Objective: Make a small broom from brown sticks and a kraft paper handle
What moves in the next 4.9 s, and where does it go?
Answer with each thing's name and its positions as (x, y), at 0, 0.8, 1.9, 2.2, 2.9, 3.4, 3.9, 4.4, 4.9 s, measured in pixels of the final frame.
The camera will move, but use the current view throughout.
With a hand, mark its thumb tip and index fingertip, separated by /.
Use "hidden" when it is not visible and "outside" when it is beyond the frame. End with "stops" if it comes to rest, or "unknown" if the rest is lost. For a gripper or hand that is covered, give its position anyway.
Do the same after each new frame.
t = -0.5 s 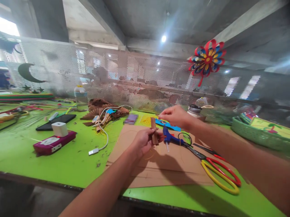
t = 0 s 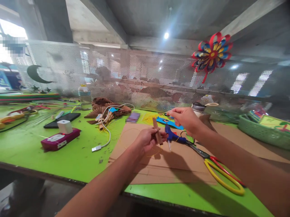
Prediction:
folded brown kraft paper bundle: (157, 131) (153, 128) (165, 135) (166, 136) (167, 133) (167, 134) (168, 135) (169, 130) (168, 125)
yellow string: (164, 115) (165, 155) (172, 156) (174, 158) (175, 158) (175, 157) (176, 158) (174, 155) (175, 157)
left hand: (157, 130)/(161, 128) (154, 126)/(159, 126) (168, 133)/(173, 135) (169, 131)/(173, 136) (170, 133)/(173, 136) (170, 134)/(174, 137) (171, 138)/(173, 140) (171, 135)/(174, 137) (168, 130)/(172, 131)
right hand: (167, 112)/(167, 116) (164, 154)/(164, 161) (164, 126)/(165, 129) (164, 126)/(166, 129) (166, 125)/(167, 127) (171, 120)/(172, 126) (172, 121)/(174, 125) (181, 114)/(179, 118) (177, 121)/(173, 124)

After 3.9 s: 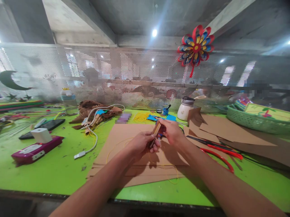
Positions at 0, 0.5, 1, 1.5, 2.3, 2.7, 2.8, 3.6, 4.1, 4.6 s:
folded brown kraft paper bundle: (155, 133) (155, 128) (152, 124) (145, 119) (146, 119) (148, 120) (148, 119) (142, 117) (139, 118) (137, 120)
yellow string: (163, 157) (162, 153) (160, 156) (158, 154) (158, 154) (159, 156) (159, 156) (156, 154) (144, 158) (139, 164)
left hand: (158, 136)/(161, 138) (157, 133)/(160, 135) (152, 129)/(157, 129) (146, 124)/(151, 124) (146, 125)/(153, 124) (148, 126)/(154, 127) (148, 126)/(153, 127) (145, 123)/(147, 122) (141, 123)/(144, 121) (141, 123)/(143, 123)
right hand: (158, 119)/(161, 123) (167, 111)/(165, 115) (162, 119)/(159, 122) (158, 117)/(155, 121) (161, 114)/(155, 116) (153, 126)/(149, 121) (152, 123)/(148, 127) (146, 133)/(147, 142) (143, 147)/(145, 153) (166, 134)/(163, 133)

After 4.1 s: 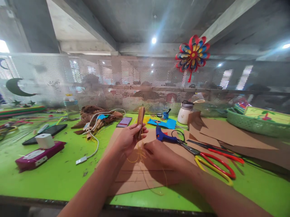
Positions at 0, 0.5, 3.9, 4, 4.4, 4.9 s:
folded brown kraft paper bundle: (140, 123) (138, 125) (141, 130) (141, 130) (143, 131) (146, 132)
yellow string: (145, 163) (141, 170) (150, 169) (150, 169) (151, 168) (153, 175)
blue hot glue gun: (163, 136) (161, 135) (162, 129) (166, 124) (166, 124) (171, 124)
left hand: (142, 128)/(145, 126) (142, 128)/(144, 128) (146, 133)/(146, 135) unknown
right hand: (144, 152)/(146, 158) (167, 138)/(164, 137) (167, 134)/(164, 130) (168, 130)/(165, 126) (168, 130)/(163, 133) (175, 126)/(168, 131)

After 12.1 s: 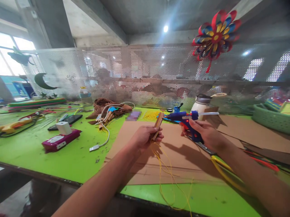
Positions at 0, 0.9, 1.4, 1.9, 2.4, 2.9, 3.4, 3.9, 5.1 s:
right hand: (190, 121)/(185, 127) (187, 125)/(183, 134) (189, 123)/(184, 129) (188, 125)/(186, 135) (189, 125)/(186, 134) (191, 122)/(185, 129) (190, 123)/(185, 130) (189, 124)/(183, 132) (188, 126)/(183, 133)

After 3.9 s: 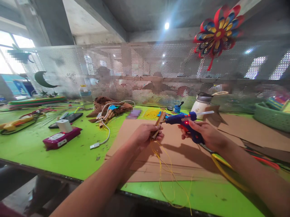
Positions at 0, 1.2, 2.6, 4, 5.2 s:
folded brown kraft paper bundle: (158, 125) (158, 126) (158, 126) (160, 123) (167, 124)
blue hot glue gun: (184, 121) (184, 122) (187, 119) (171, 121) (171, 121)
left hand: (159, 128)/(163, 129) (158, 129)/(163, 129) (159, 128)/(163, 129) (162, 127)/(166, 128) (166, 131)/(169, 135)
right hand: (189, 122)/(183, 130) (188, 124)/(183, 132) (191, 121)/(186, 127) (170, 119)/(169, 121) (166, 124)/(166, 126)

